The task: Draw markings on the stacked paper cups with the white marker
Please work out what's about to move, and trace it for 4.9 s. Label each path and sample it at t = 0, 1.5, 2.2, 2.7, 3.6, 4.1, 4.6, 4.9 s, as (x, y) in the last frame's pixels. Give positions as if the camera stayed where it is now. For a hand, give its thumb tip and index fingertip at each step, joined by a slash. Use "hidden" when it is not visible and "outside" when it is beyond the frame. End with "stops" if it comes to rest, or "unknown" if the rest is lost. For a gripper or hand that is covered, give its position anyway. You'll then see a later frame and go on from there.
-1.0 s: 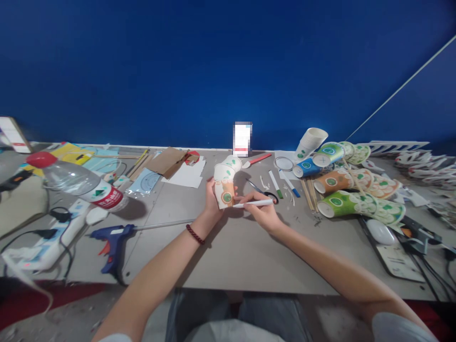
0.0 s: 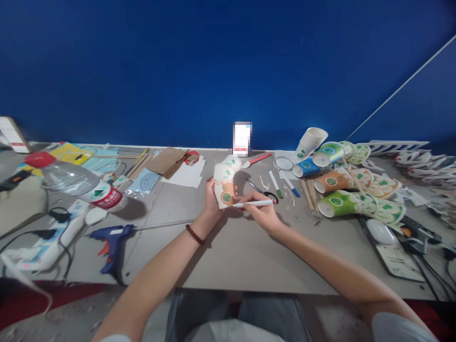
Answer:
stacked orange and white paper cups: (224, 180) (233, 184) (233, 185) (236, 191) (244, 202) (247, 203) stops
white marker: (254, 203) (258, 194) (257, 194) (257, 194) (264, 181) (255, 178) stops
left hand: (214, 178)/(226, 177) (225, 177)/(240, 184) (229, 180)/(237, 183) unknown
right hand: (241, 204)/(242, 205) (247, 193)/(246, 191) (246, 194)/(246, 192) (246, 194)/(246, 192) (246, 196)/(247, 180) (248, 207)/(243, 185) (249, 207)/(243, 186) (252, 211)/(243, 188)

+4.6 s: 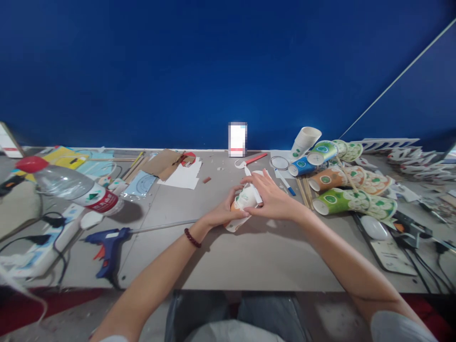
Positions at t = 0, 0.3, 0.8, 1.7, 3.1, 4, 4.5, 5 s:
stacked orange and white paper cups: (244, 203) (246, 204) (247, 205) (234, 187) (231, 187) stops
white marker: (250, 177) (250, 175) (249, 176) (282, 185) (252, 195) stops
left hand: (249, 214)/(246, 188) (252, 220)/(247, 189) (255, 221)/(248, 186) (224, 178)/(240, 188) stops
right hand: (246, 207)/(239, 187) (249, 211)/(240, 188) (249, 214)/(239, 190) (267, 180)/(254, 173) (242, 197)/(242, 195) (243, 196)/(243, 194) (242, 198)/(243, 196) (242, 199)/(242, 198)

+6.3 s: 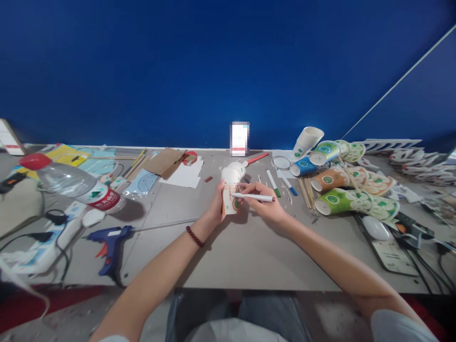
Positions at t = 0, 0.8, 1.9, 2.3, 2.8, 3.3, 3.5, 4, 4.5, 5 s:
white marker: (253, 197) (256, 198) (251, 205) stops
right hand: (244, 200)/(243, 197) (245, 201)/(245, 200) (241, 206)/(243, 207) (241, 207)/(243, 208) (242, 207)/(243, 206) (243, 205)/(243, 204) (244, 207)/(242, 205) stops

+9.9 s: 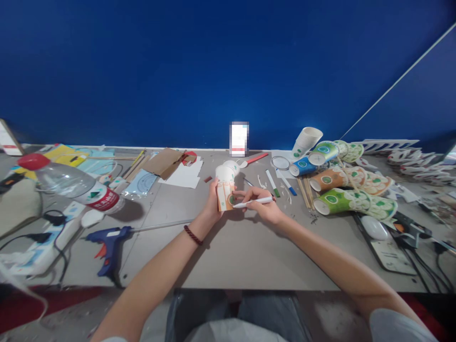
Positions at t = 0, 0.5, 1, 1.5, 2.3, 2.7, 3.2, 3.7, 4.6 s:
right hand: (246, 205)/(246, 206) (247, 205)/(246, 206) (246, 205)/(246, 206) (244, 199)/(244, 198) (245, 193)/(244, 192) (245, 194)/(244, 193) (244, 197)/(244, 196) (244, 199)/(244, 199) (244, 200)/(243, 199)

